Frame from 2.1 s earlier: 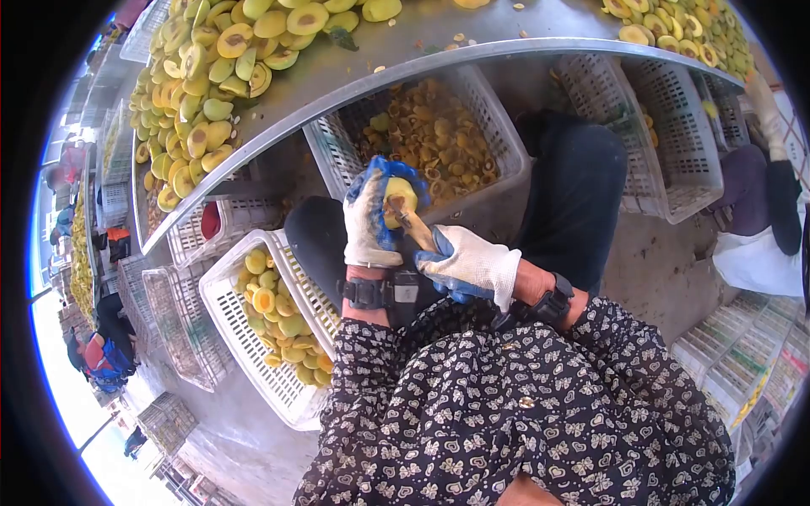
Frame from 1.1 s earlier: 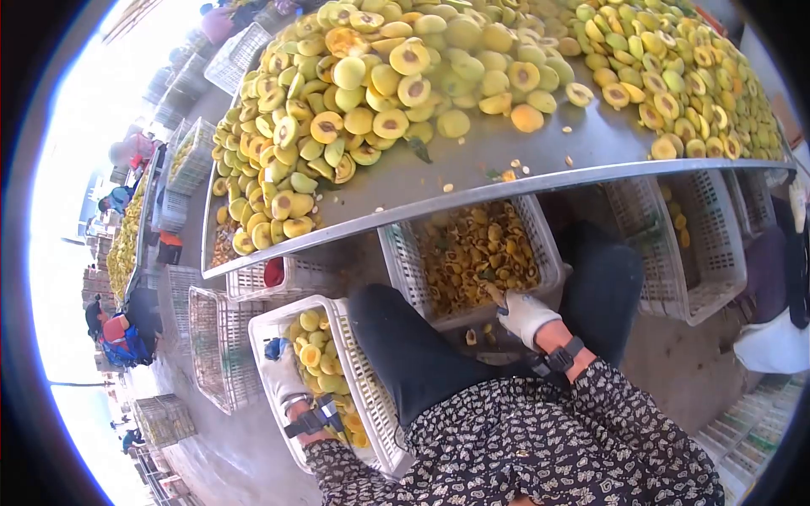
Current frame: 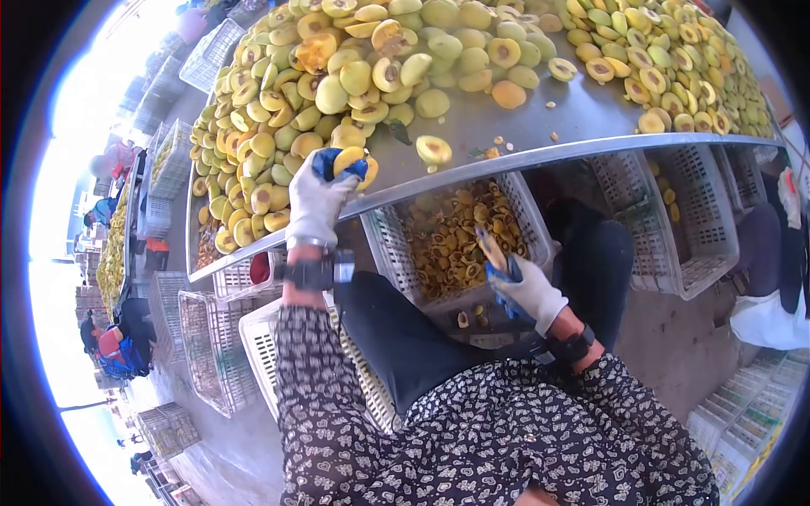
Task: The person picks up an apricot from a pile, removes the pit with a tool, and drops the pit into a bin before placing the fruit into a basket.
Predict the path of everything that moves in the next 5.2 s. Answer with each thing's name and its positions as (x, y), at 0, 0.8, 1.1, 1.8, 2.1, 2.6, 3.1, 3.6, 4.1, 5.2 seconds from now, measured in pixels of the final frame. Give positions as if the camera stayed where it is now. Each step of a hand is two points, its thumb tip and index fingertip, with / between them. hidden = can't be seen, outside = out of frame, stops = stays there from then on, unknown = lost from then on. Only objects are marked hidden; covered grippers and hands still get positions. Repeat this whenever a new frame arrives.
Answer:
wooden-handled pitting tool: (492, 250) (452, 264) (445, 283) (448, 296) (446, 288) (449, 308) (446, 309) (444, 306) (441, 306) (437, 303)
orange-yellow apricot half: (354, 166) (409, 262) (416, 266) (428, 276) (426, 269) (434, 284) stops
left hand: (363, 173)/(348, 160) (384, 260)/(408, 236) (374, 257)/(411, 237) (395, 252)/(425, 254) (392, 254)/(423, 250) (412, 255)/(437, 262) (409, 258)/(437, 266) (408, 257)/(436, 264) (409, 262)/(430, 270) (407, 263)/(426, 267)
right hand: (489, 278)/(496, 276) (448, 297)/(456, 295) (455, 318)/(468, 301) (459, 328)/(468, 318) (455, 321)/(466, 311) (447, 337)/(458, 336) (445, 335)/(458, 330) (450, 338)/(459, 330) (454, 339)/(458, 331) (441, 331)/(447, 330)

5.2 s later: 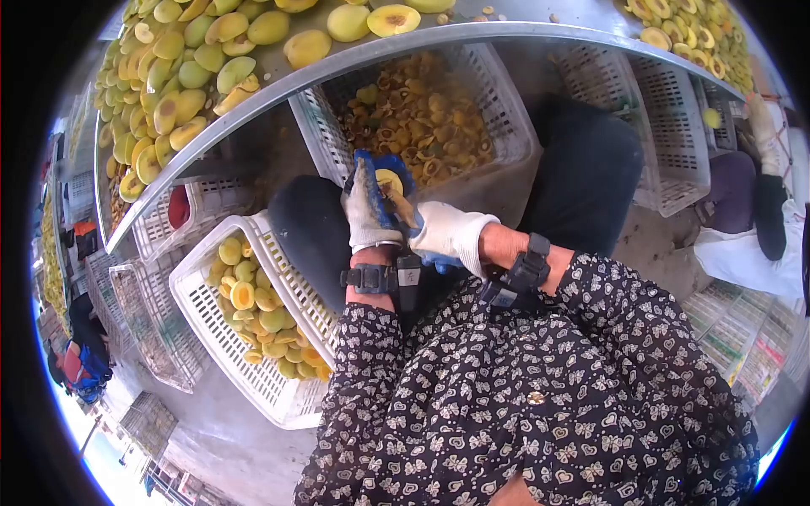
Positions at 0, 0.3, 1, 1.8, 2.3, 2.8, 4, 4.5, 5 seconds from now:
wooden-handled pitting tool: (404, 209) (410, 220) (427, 199) (475, 165) (473, 156) (438, 151) (429, 229) stops
orange-yellow apricot half: (389, 185) (395, 191) (404, 169) hidden hidden hidden hidden hidden hidden
yellow apricot half: (306, 48) (306, 48) (306, 48) (306, 48) (309, 41) (312, 132) (401, 199) (405, 207) (416, 195)
left hand: (361, 159)/(384, 163) (369, 156)/(385, 167) (387, 132)/(399, 147) (195, 262)/(185, 265) (321, 50)/(293, 28) (269, 144)/(310, 108) (370, 153)/(407, 173) (377, 150)/(417, 175) (394, 149)/(419, 170)
right hand: (413, 245)/(418, 242) (414, 249)/(421, 255) (442, 213)/(435, 233) (490, 181)/(490, 171) (482, 182)/(485, 171) (445, 197)/(457, 183) (434, 260)/(437, 267) (451, 247)/(448, 257) (448, 239)/(442, 262)

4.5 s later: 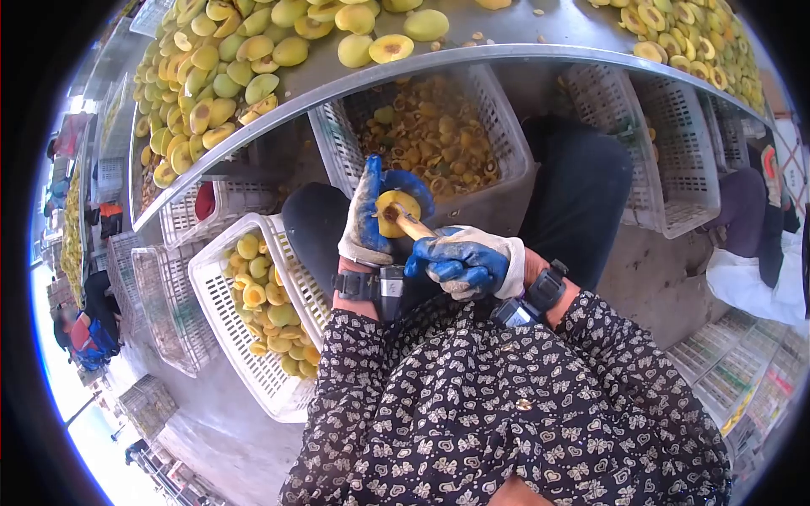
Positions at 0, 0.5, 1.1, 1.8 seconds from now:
wooden-handled pitting tool: (414, 228) (414, 227) (418, 198) (457, 183)
yellow apricot half: (397, 213) (409, 203) (396, 176) hidden
left hand: (375, 161)/(409, 184) (390, 161)/(413, 181) (349, 140)/(396, 140) (211, 225)/(213, 223)
right hand: (431, 247)/(428, 256) (430, 240)/(422, 260) (430, 228)/(439, 222) (467, 196)/(461, 186)

